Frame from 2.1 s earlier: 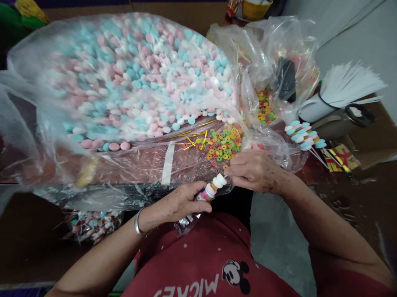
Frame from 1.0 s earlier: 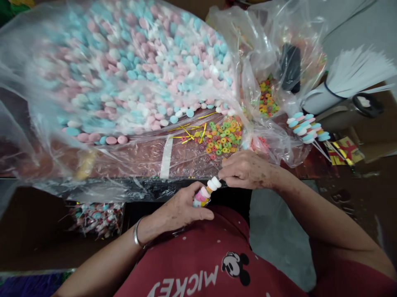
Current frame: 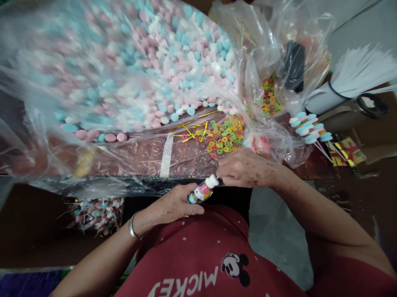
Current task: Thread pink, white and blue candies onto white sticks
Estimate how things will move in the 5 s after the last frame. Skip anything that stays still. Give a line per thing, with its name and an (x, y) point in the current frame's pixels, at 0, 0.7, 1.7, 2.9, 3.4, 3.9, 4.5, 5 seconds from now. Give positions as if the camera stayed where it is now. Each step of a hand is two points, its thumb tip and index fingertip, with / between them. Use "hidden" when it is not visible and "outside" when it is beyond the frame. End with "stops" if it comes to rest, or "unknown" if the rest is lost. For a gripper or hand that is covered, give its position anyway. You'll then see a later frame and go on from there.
candy skewer on white stick: (204, 191) (196, 199) (193, 221) (182, 180) (182, 188) (179, 185) (193, 182) (164, 168)
clear printed candy wrapper: (198, 196) (194, 202) (191, 222) (182, 182) (181, 190) (175, 188) (194, 182) (164, 171)
left hand: (206, 211)/(200, 202) (204, 178)/(205, 192) (201, 192)/(204, 197) (183, 169)/(183, 174) (197, 168)/(200, 170) (196, 165)/(193, 178) (200, 184)/(201, 188) (170, 154)/(170, 165)
right hand: (220, 176)/(226, 180) (207, 175)/(205, 174) (215, 171)/(204, 167) (188, 171)/(186, 174) (193, 165)/(192, 169) (201, 157)/(197, 162) (202, 181)/(209, 188) (212, 123)/(205, 126)

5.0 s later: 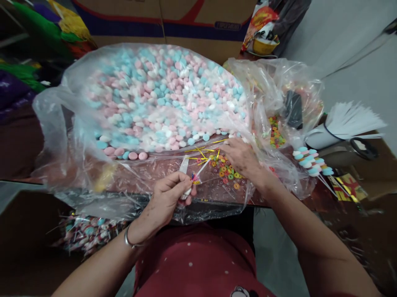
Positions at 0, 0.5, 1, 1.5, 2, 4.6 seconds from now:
candy skewer on white stick: (185, 193) (181, 194) (201, 193) (200, 191) (198, 203) hidden
clear printed candy wrapper: (185, 196) (180, 199) (200, 197) (199, 196) (195, 207) hidden
gold twist tie: hidden hidden (221, 162) (208, 177) (205, 180) hidden
left hand: (192, 180)/(190, 190) (188, 180)/(184, 188) (208, 181)/(205, 186) (206, 178)/(202, 182) (217, 190)/(212, 190) unknown
right hand: (225, 151)/(218, 153) (223, 151)/(219, 154) (222, 157)/(219, 161) (208, 177)/(208, 187) (211, 192)/(212, 191) (284, 180)/(279, 182)

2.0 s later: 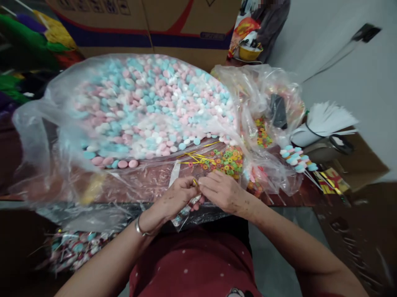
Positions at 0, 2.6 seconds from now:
right hand: (201, 194)/(203, 193) (271, 178)/(267, 180)

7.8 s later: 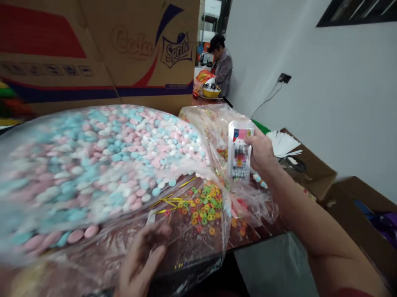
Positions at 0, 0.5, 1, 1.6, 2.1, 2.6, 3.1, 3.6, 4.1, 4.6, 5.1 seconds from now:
stack of printed wrappers: (240, 153) (172, 207) (161, 249) (148, 246) (137, 253) (149, 237) (149, 239) (151, 238) (142, 240) (133, 250) (133, 250)
clear printed candy wrapper: hidden hidden hidden hidden hidden hidden hidden hidden hidden (158, 243) (180, 256)
left hand: (165, 237)/(162, 219) (187, 236)/(174, 209) (148, 230)/(174, 239) (145, 259)/(157, 242) (126, 264)/(134, 259) (137, 247)/(139, 234) (139, 244)/(141, 237) (144, 239)/(140, 247) (136, 235)/(138, 244) (158, 250)/(160, 250) (172, 262)/(174, 269)
right hand: (243, 139)/(243, 133) (163, 217)/(165, 202) (167, 213)/(159, 206) (155, 231)/(154, 221) (159, 231)/(156, 221) (160, 224)/(158, 228) (152, 227)/(151, 233) (149, 232)/(157, 240) (154, 231)/(153, 230) (169, 242)/(166, 248) (187, 252)/(186, 257)

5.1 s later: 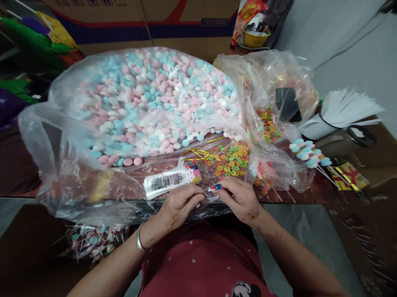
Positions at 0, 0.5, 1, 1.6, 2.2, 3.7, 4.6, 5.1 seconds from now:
clear printed candy wrapper: (210, 192) (207, 197) (208, 203) (207, 199) (201, 199) (215, 226) (210, 214) (210, 215)
candy skewer on white stick: hidden hidden (307, 156) (304, 157) (238, 182) (222, 212) (213, 210) (214, 210)
left hand: (202, 195)/(203, 201) (202, 197)/(202, 204) (202, 201)/(204, 209) (201, 198)/(202, 204) (199, 192)/(199, 200) (235, 223)/(228, 217) (222, 219)/(217, 212) (223, 226)/(214, 218)
right hand: (217, 190)/(215, 194) (213, 194)/(217, 204) (334, 180)/(333, 175) (326, 172)/(323, 180) (272, 185)/(262, 181) (231, 198)/(236, 201) (215, 203)/(226, 206) (218, 200)/(230, 202)

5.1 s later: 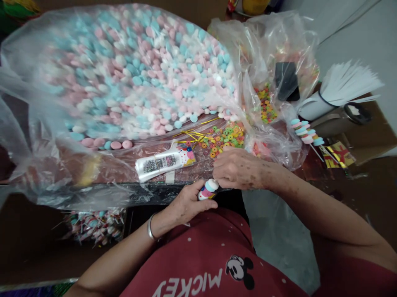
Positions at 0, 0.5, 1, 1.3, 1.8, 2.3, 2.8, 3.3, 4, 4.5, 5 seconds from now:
clear printed candy wrapper: (205, 194) (204, 191) (203, 193) (200, 191) (200, 189) (199, 193) (192, 204) (192, 198) (179, 209) (178, 213) (198, 186)
candy skewer on white stick: (209, 189) (209, 186) (207, 190) (204, 187) (204, 185) (199, 191) (192, 202) (193, 196) (181, 206) (179, 211) hidden
left hand: (218, 203)/(210, 197) (217, 198)/(207, 190) (215, 202)/(207, 195) (210, 198)/(203, 194) (209, 194)/(201, 192) (212, 196)/(207, 188) (195, 175)/(201, 193) (195, 172)/(196, 179) (197, 187)/(202, 194) (200, 192)/(194, 202) (195, 189)/(199, 191)
right hand: (213, 179)/(225, 181) (212, 180)/(222, 181) (210, 182)/(219, 185) (209, 180)/(220, 182) (208, 180)/(218, 181) (198, 185)/(203, 182) (196, 183)/(188, 168) (198, 176)/(202, 180) (200, 186)/(191, 187) (201, 195)/(190, 187) (200, 182)/(208, 189)

